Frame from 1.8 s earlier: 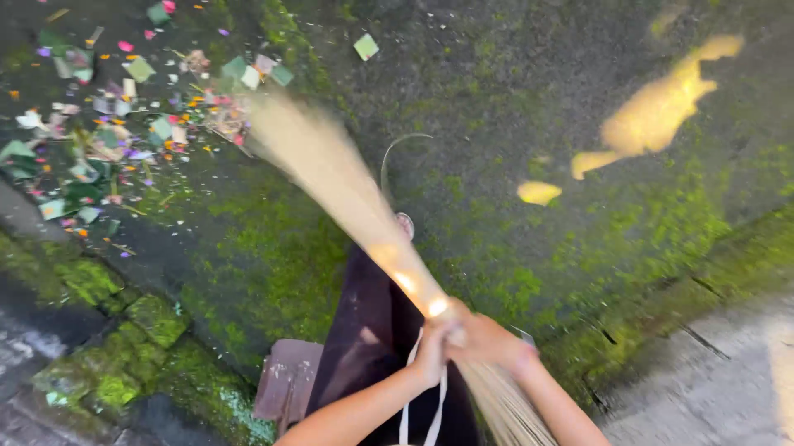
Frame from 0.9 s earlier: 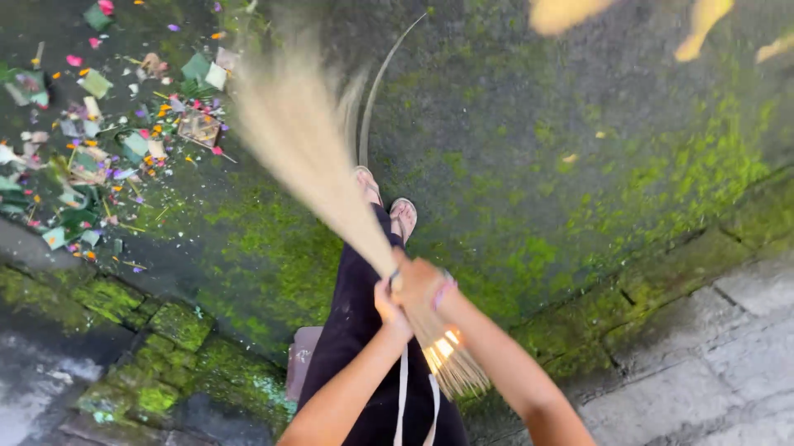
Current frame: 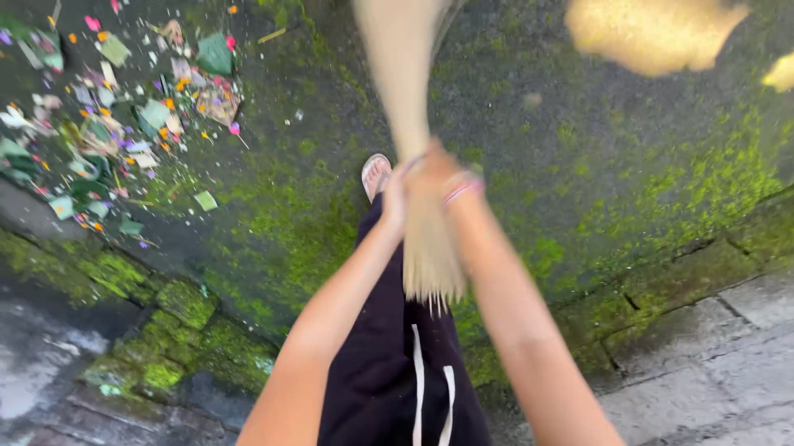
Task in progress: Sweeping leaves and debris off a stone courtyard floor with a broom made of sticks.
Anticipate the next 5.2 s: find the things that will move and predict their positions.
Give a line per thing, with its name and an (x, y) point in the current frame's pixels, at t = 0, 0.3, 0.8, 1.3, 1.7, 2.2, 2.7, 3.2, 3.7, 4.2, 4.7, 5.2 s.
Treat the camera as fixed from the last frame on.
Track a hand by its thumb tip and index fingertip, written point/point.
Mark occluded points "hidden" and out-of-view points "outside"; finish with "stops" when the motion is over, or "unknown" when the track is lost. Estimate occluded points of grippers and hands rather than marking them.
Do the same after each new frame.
stick broom: (409, 130) (324, 254) (473, 260) (265, 281) (183, 308) (186, 322) (215, 334) (154, 368) (121, 318) (132, 360) (103, 298) (184, 315)
left hand: (407, 168)/(422, 160) (377, 302)/(403, 291) (496, 320)/(505, 327) (284, 309)/(297, 305) (238, 367)/(256, 365) (218, 350)/(236, 344) (246, 347)/(263, 335) (189, 389)/(209, 371) (134, 314)/(152, 295) (162, 374)/(178, 367) (128, 321)/(159, 311) (203, 339)/(227, 333)
right hand: (408, 183)/(424, 155) (386, 325)/(381, 277) (485, 356)/(489, 324) (280, 331)/(288, 297) (234, 400)/(239, 351) (206, 379)/(212, 342) (236, 396)/(247, 351) (171, 445)/(174, 389) (137, 357)/(147, 313) (141, 433)/(144, 370) (125, 380)/(127, 314) (188, 368)/(213, 339)

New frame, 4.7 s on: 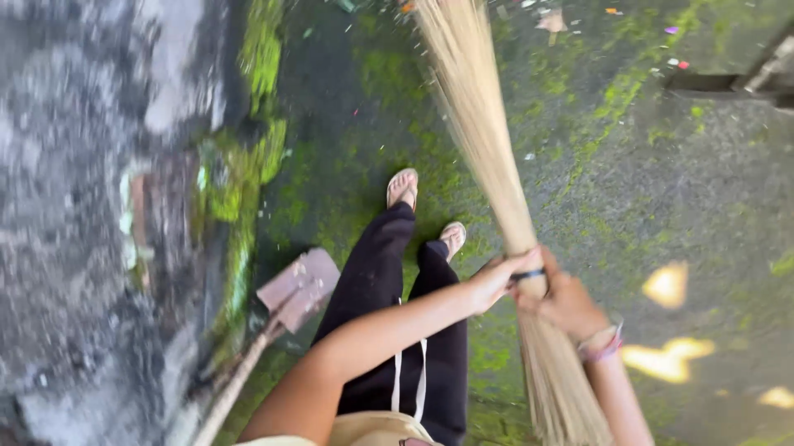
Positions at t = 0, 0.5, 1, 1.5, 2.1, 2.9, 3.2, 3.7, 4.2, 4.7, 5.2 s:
stick broom: (506, 204) (452, 238) (411, 188) (517, 235) (514, 174) (539, 127) (699, 181) (573, 96) (726, 324) (637, 153) (692, 168)
left hand: (532, 252)/(539, 262) (462, 275)/(467, 283) (429, 233)/(442, 231) (515, 272)/(515, 280) (536, 272)/(542, 277) (545, 206)/(558, 214) (673, 252)/(671, 266) (576, 190)/(579, 199) (616, 248)/(607, 254) (580, 176)/(566, 200) (691, 203)/(668, 219)
right hand: (515, 298)/(536, 247) (459, 295)/(460, 280) (428, 268)/(429, 229) (505, 281)/(500, 272) (540, 311)/(550, 262) (603, 233)/(600, 181) (683, 279)/(697, 255) (618, 210)/(627, 169) (702, 374)/(690, 364) (631, 219)/(633, 192) (682, 219)/(660, 211)

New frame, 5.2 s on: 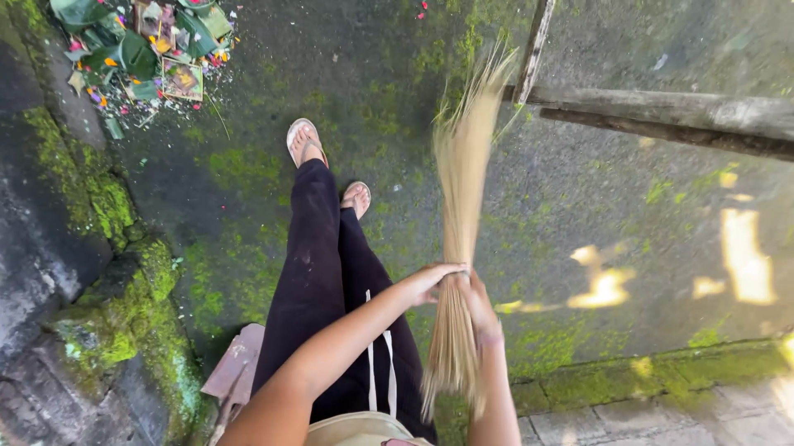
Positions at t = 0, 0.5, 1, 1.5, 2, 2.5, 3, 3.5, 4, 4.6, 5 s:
stick broom: (460, 229) (454, 265) (540, 223) (500, 266) (389, 164) (411, 77) (379, 114) (300, 39) outside outside outside
left hand: (461, 264)/(462, 271) (409, 279)/(410, 287) (382, 275)/(383, 286) (411, 281)/(409, 284) (348, 235)/(367, 254) (305, 168)/(336, 185) (411, 203)/(424, 217) (336, 103)/(362, 107) (561, 4)/(570, 22) outside outside
right hand: (455, 282)/(452, 268) (472, 385)/(480, 346) (522, 259)/(544, 241) (483, 306)/(490, 297) (391, 242)/(410, 197) (399, 99)/(388, 108) (402, 217)/(409, 172) (334, 105)/(329, 83) (547, 35)/(567, 1) outside outside

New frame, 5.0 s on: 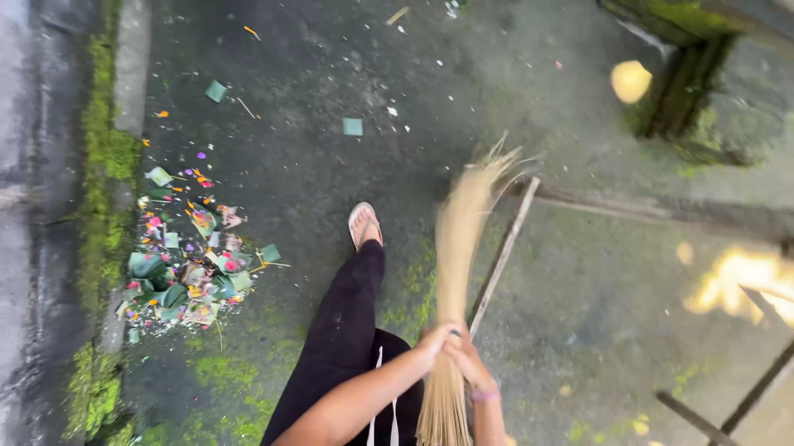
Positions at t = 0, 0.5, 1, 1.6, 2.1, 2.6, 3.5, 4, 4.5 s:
stick broom: (453, 291) (386, 211) (387, 211) (594, 162) (427, 97) (608, 1) outside outside outside
left hand: (453, 324)/(447, 330) (431, 289)/(438, 292) (398, 234)/(423, 236) (595, 191)/(597, 199) (456, 121)/(465, 128) (637, 40)/(628, 63) outside outside outside
right hand: (438, 347)/(446, 321) (431, 329)/(433, 273) (413, 261)/(404, 222) (584, 201)/(574, 192) (485, 116)/(455, 111) (648, 15)/(612, 47) outside outside outside

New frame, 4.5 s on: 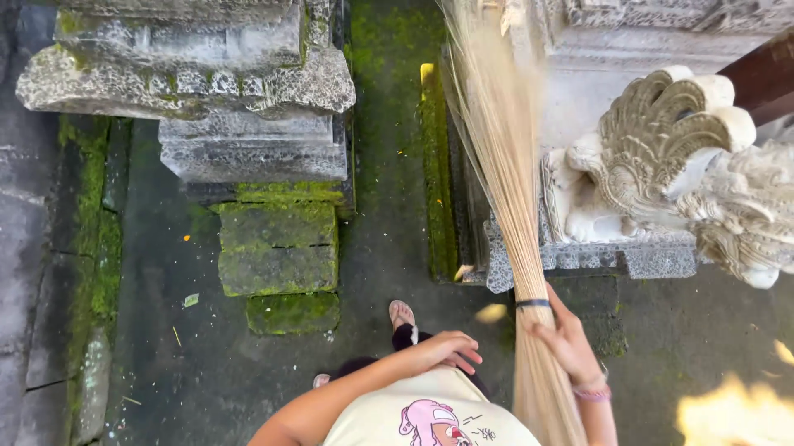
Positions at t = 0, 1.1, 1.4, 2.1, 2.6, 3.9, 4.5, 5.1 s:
stick broom: (517, 229) (448, 240) (463, 184) (449, 168) (445, 128) (428, 195) (472, 267) (412, 209)
left hand: (471, 341)/(475, 347) (410, 261)/(418, 266) (382, 149)/(377, 146) (361, 48)/(352, 40) (366, 50)/(358, 40) (440, 220)/(461, 230) (567, 336)/(580, 349) (452, 234)/(460, 235)
right hand: (535, 326)/(543, 284) (464, 267)/(457, 268) (478, 206)/(468, 206) (470, 186)/(462, 180) (455, 131)/(452, 131) (438, 210)/(434, 210) (513, 294)/(510, 278) (439, 218)/(441, 230)

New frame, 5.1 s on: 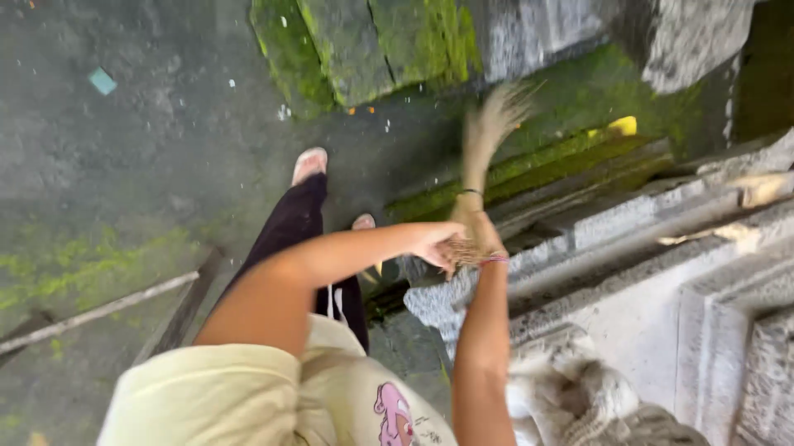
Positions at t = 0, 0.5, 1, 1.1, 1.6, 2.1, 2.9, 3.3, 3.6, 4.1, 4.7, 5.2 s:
stick broom: (475, 180) (420, 298) (511, 247) (493, 218) (423, 274) (490, 266) (429, 333) (478, 284) (367, 274) (388, 336) (277, 321) (338, 300)
left hand: (460, 240)/(460, 249) (446, 411)/(444, 423) (490, 297)/(488, 302) (487, 266)/(484, 273) (441, 366)/(443, 373) (463, 300)/(473, 312) (456, 368)/(453, 360) (483, 301)/(480, 301) (393, 283)/(397, 288) (431, 369)/(432, 373) (338, 335)/(353, 336) (369, 323)/(378, 325)
right hand: (473, 215)/(456, 220) (458, 377)/(449, 355) (512, 293)/(500, 284) (506, 267)/(486, 259) (463, 373)/(464, 340) (481, 314)/(489, 304) outside/(469, 410) (467, 350)/(478, 330) (396, 340)/(400, 315) (434, 443)/(437, 409) (346, 426)/(346, 380) (358, 372)/(375, 338)

